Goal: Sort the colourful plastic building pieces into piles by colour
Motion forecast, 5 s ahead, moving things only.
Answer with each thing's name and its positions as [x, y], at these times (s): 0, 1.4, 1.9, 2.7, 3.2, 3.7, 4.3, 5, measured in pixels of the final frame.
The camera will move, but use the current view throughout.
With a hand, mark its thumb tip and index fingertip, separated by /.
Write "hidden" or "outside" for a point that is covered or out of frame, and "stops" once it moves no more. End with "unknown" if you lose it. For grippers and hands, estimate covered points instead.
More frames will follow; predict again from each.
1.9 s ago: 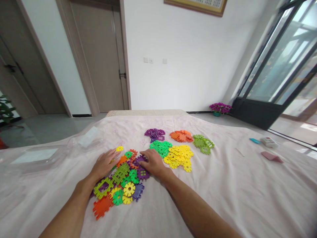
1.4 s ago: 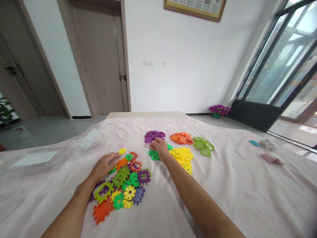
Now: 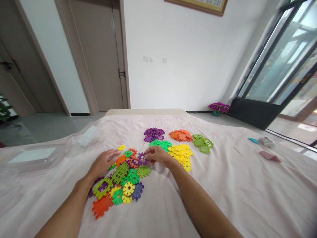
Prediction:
small lime green toothed piece: [144, 171] [185, 132] hidden hidden hidden hidden hidden hidden
yellow snowflake disc: hidden [141, 171] [141, 171] [145, 166] hidden hidden hidden hidden
lime green window piece: [118, 175] [118, 175] [118, 175] [118, 175] [118, 175] [118, 175] [116, 176] [183, 130]
right hand: [143, 157]/[146, 156] [183, 135]/[187, 137] [170, 137]/[171, 135] [147, 165]/[147, 163] [178, 147]/[177, 148] [134, 169]/[125, 162] [123, 177]/[121, 175] [183, 134]/[184, 135]

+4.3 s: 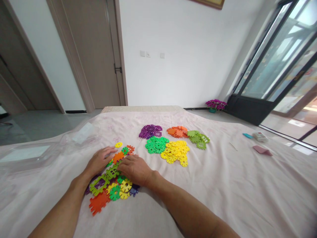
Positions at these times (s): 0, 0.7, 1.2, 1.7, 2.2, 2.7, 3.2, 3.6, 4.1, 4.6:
lime green window piece: [113, 173] [180, 126] [193, 134] hidden hidden hidden hidden hidden hidden hidden
green snowflake disc: [130, 171] [130, 171] [130, 171] [130, 171] [130, 171] [129, 172] [153, 146] hidden hidden hidden
lime green solid square piece: [121, 166] [121, 166] [121, 166] [121, 166] [121, 166] [121, 166] [121, 166] [121, 166] [120, 166] [128, 160]
right hand: [120, 174]/[119, 172] [181, 130]/[181, 131] [188, 134]/[187, 131] [197, 141]/[196, 135] [170, 138]/[165, 137] [127, 180]/[127, 173] [151, 149]/[150, 142] [136, 167]/[133, 166] [126, 171]/[122, 168] [135, 161]/[132, 160]

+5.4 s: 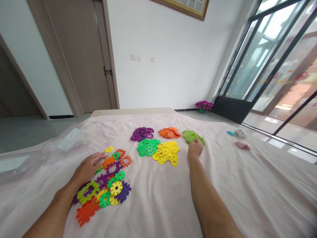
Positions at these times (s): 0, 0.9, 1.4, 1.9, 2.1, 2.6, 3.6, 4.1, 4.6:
orange open frame piece: [126, 161] [124, 163] [156, 137] [160, 134] [160, 134] hidden hidden hidden hidden
orange window piece: [121, 153] [121, 153] [121, 153] [121, 153] [121, 153] [121, 153] [123, 154] [129, 150] hidden
left hand: [104, 161]/[107, 157] [104, 160]/[107, 157] [105, 160]/[107, 157] [104, 160]/[107, 156] [105, 160]/[107, 153] [113, 166]/[116, 167] [110, 152]/[113, 156] [105, 149]/[107, 150] [99, 148]/[100, 147]
right hand: [192, 141]/[193, 137] [126, 167]/[126, 166] [160, 136]/[159, 140] [161, 137]/[160, 134] [143, 151]/[138, 146] [134, 163]/[124, 154] [125, 158]/[125, 149] [132, 151]/[133, 151] unknown

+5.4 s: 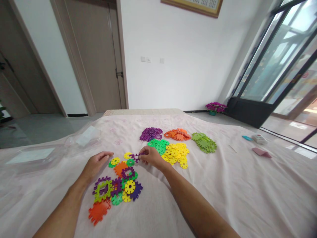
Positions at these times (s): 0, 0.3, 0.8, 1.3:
small purple toothed piece: [135, 157] [142, 146] hidden hidden
right hand: [139, 159]/[140, 157] [145, 148]/[147, 146] [132, 168]/[132, 159] [131, 174]/[133, 166]

